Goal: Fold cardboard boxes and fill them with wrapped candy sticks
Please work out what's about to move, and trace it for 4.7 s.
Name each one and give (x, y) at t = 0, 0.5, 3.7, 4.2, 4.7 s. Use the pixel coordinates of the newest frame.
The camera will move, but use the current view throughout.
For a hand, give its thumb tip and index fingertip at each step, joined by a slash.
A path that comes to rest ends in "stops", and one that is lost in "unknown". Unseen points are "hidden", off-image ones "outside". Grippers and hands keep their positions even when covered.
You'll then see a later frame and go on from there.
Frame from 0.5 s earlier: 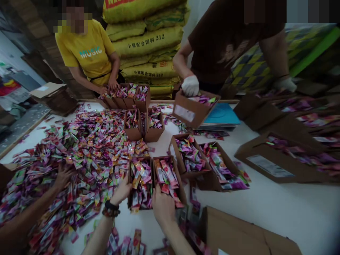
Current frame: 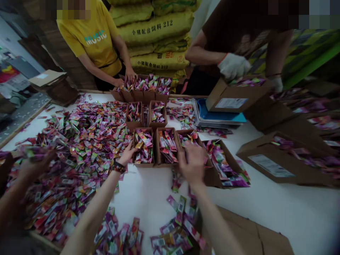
small cardboard box of candy: (226, 164) hidden (171, 117) stops
folding cardboard box with label: (250, 235) (250, 235) hidden outside outside
left hand: (137, 150)/(135, 142) (135, 159)/(134, 152) unknown

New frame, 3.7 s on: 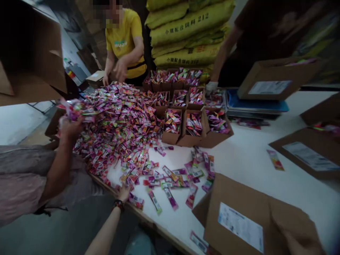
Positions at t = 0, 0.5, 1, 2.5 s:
folding cardboard box with label: hidden (267, 240) (243, 234) (142, 192)

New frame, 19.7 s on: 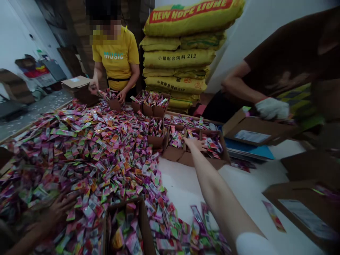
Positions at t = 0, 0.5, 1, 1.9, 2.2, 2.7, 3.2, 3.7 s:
small cardboard box of candy: (192, 147) (195, 140) stops
small cardboard box of candy: (214, 149) (220, 142) stops
folding cardboard box with label: hidden hidden (229, 177) (232, 190) stops
right hand: (182, 137)/(196, 140) (203, 194)/(196, 178) (240, 187)/(239, 177) unknown

